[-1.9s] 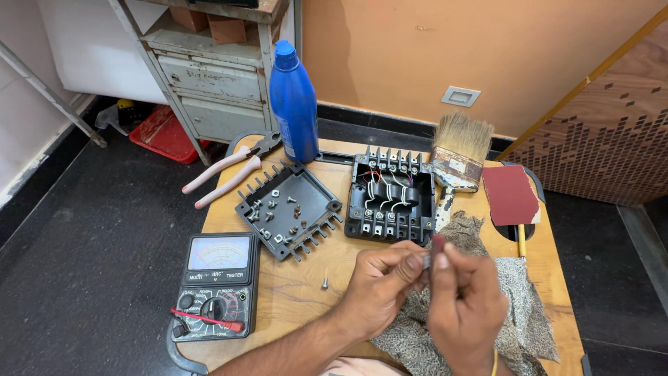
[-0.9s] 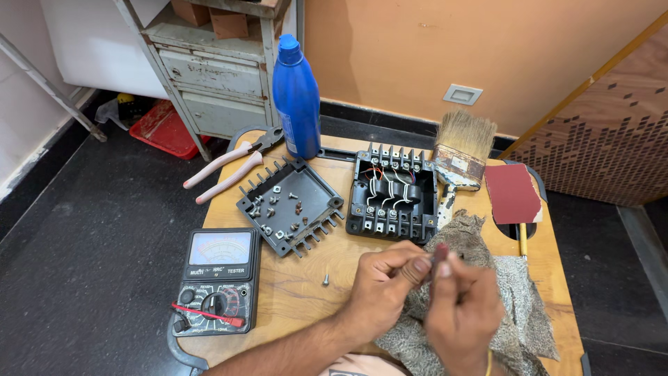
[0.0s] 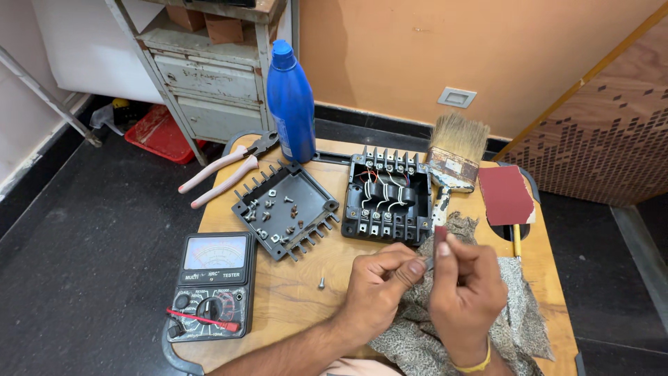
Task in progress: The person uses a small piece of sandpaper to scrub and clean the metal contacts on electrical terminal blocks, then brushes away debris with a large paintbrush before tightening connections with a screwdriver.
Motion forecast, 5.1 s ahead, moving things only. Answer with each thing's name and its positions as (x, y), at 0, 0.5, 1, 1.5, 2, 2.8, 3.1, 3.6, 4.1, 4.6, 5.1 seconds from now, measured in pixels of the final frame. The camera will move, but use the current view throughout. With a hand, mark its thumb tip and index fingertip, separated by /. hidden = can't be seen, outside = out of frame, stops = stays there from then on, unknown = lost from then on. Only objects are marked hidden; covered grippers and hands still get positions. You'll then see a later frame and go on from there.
small rolled red sandpaper: (440, 236) (432, 257) (431, 258) (424, 257) (424, 246) hidden hidden (347, 262) stops
flat metal contact strip: (427, 263) hidden hidden hidden hidden (385, 247) (390, 251) hidden hidden hidden hidden
grey patterned cloth: (420, 319) (420, 319) (420, 319) (420, 319) (420, 319) (420, 319) (423, 317) (449, 294) (453, 312) (448, 309) (446, 310)
left hand: (421, 266)/(424, 272) (418, 262)/(425, 268) (417, 261)/(427, 269) (416, 259)/(422, 272) (413, 259)/(419, 271) (372, 248)/(379, 268) (377, 250)/(381, 272) (407, 257)/(426, 279) (422, 290)/(414, 282) (423, 279)/(431, 269) (427, 282)/(422, 267)
right hand: (440, 252)/(444, 250) (435, 266)/(440, 263) (436, 265)/(444, 265) (432, 263)/(438, 260) (425, 263)/(428, 254) (403, 289)/(409, 268) (424, 295)/(425, 287) (424, 274)/(419, 254) (430, 272)/(448, 278) (440, 279)/(440, 270) (443, 281)/(441, 264)

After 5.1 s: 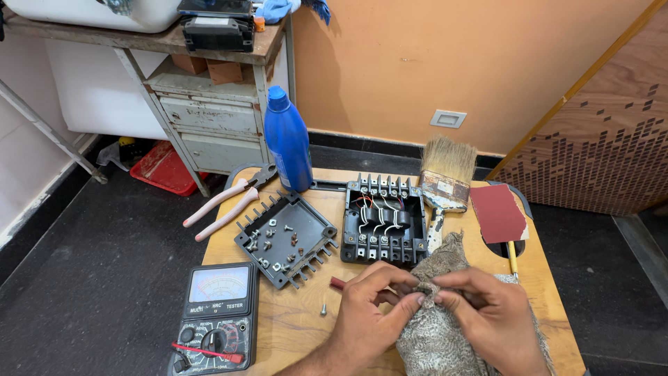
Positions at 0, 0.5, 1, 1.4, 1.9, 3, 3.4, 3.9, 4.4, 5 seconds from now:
flat metal contact strip: hidden (428, 287) (395, 258) (412, 283) (410, 284) (400, 259) (397, 257) (397, 256) (397, 254) (396, 251)
grey patterned cloth: (436, 326) (439, 329) (433, 329) (413, 335) stops
left hand: (419, 299)/(414, 284) (426, 302)/(420, 285) (384, 262)/(388, 268) (403, 289)/(408, 275) (396, 282)/(405, 281) (386, 271)/(387, 233) (385, 270)/(386, 235) (386, 273)/(383, 235) (393, 266)/(385, 234) (393, 266)/(384, 233)
right hand: (437, 296)/(434, 280) (444, 298)/(439, 279) (437, 332)/(439, 314) (423, 292)/(423, 273) (424, 297)/(433, 288) (403, 269)/(397, 282) (401, 265)/(396, 277) (405, 264)/(395, 274) (418, 290)/(406, 270) (410, 256)/(403, 223)

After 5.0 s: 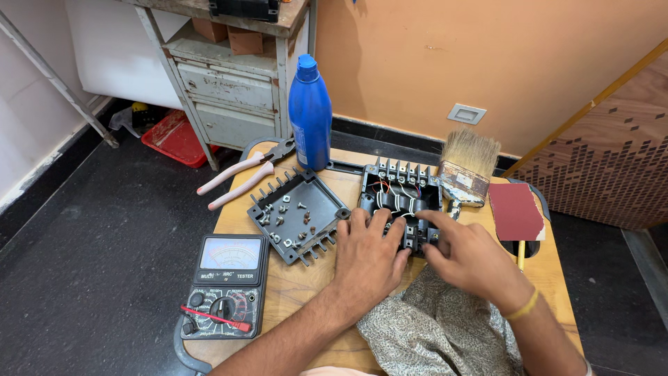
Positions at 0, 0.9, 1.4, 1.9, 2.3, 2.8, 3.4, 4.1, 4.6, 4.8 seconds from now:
terminal screw with square washer: hidden hidden hidden hidden hidden (432, 253) (449, 232) (411, 223) stops
left hand: (405, 255)/(399, 221) (396, 264)/(398, 233) (266, 210)/(275, 200) (282, 208)/(295, 206) (310, 205)/(307, 197) (413, 252)/(421, 252) (411, 256)/(405, 244) (405, 255)/(402, 219) stops
right hand: (424, 246)/(418, 213) (427, 251)/(424, 222) (431, 263)/(427, 239) (428, 263)/(427, 242) (429, 266)/(425, 247) (435, 269)/(436, 235) (446, 245)/(448, 233) (419, 224)/(416, 222) stops

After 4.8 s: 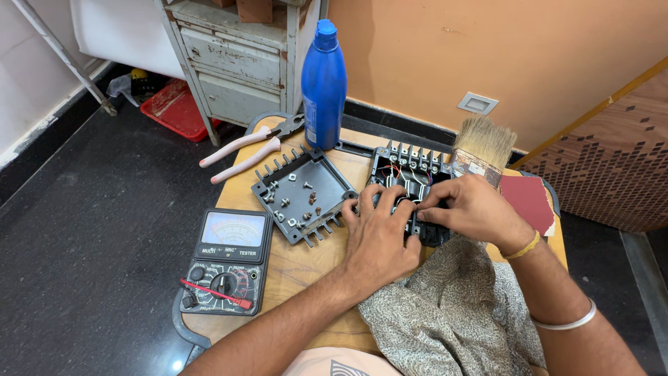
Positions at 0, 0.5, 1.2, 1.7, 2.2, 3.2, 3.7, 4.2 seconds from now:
green-handled yellow screwdriver: (532, 247) (532, 247) (532, 247) (532, 247) (532, 247) (532, 247) (532, 247) (572, 216)
right hand: (423, 216)/(425, 212) (421, 216)/(426, 211) (418, 215)/(422, 209) (420, 213)/(423, 207) (420, 218)/(426, 212) (498, 256)/(500, 243) (520, 247)/(538, 255) (584, 250)/(592, 254)

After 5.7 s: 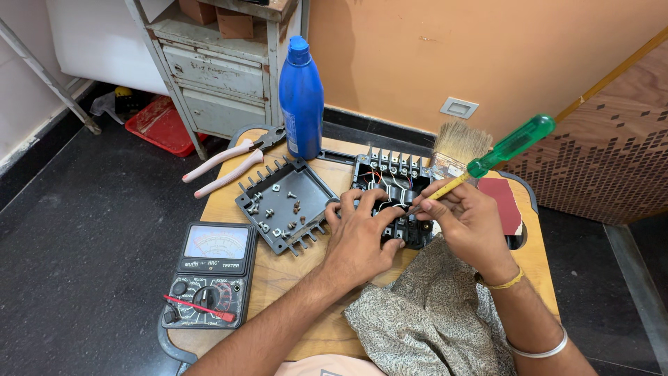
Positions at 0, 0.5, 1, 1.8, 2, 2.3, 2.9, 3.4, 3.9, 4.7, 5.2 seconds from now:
green-handled yellow screwdriver: (475, 170) (455, 171) (454, 167) (450, 168) (438, 170) (447, 171) (438, 176) (448, 181) (447, 172) (442, 182) (451, 177)
left hand: (399, 249)/(401, 216) (399, 250)/(399, 215) (416, 221)/(407, 202) (416, 220)/(412, 207) (411, 218)/(411, 212) (415, 221)/(413, 207) (413, 219)/(409, 215) (415, 217)/(417, 207) (409, 218)/(415, 207) (409, 217)/(416, 206) (395, 250)/(395, 214)
right hand: (428, 201)/(425, 192) (410, 201)/(423, 198) (405, 189)/(419, 205) (421, 188)/(435, 165) (425, 196)/(420, 170) (416, 190)/(437, 179) (410, 198)/(428, 178) (414, 196)/(434, 175) (418, 195)/(439, 184) (449, 165)/(459, 107) (470, 151)/(479, 109)

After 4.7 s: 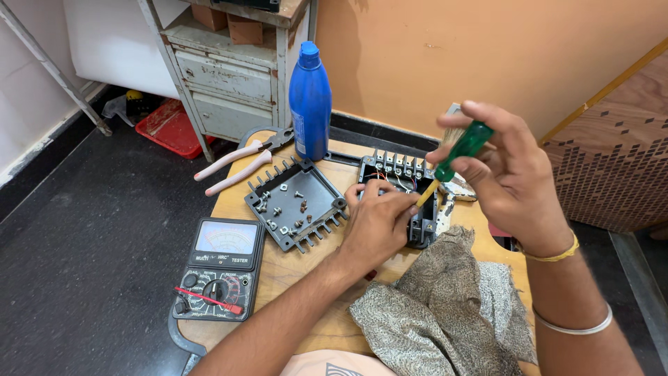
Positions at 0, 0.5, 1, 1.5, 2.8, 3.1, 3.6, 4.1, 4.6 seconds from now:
green-handled yellow screwdriver: (445, 172) (454, 165) (456, 174) (463, 171) (503, 219) stops
left hand: (414, 214)/(421, 203) (399, 246)/(400, 211) (402, 244)/(400, 212) (402, 245)/(400, 214) (399, 249)/(397, 210) (404, 255)/(407, 215) (278, 206)/(289, 199) (271, 207)/(283, 203) (300, 197)/(307, 187)
right hand: (452, 161)/(462, 105) (472, 147)/(481, 107) (459, 140)/(483, 114) (462, 137)/(484, 111) (490, 189)/(506, 179) (484, 185)/(496, 176) (405, 275)/(408, 265) (400, 287)/(403, 275) (397, 289)/(399, 278)

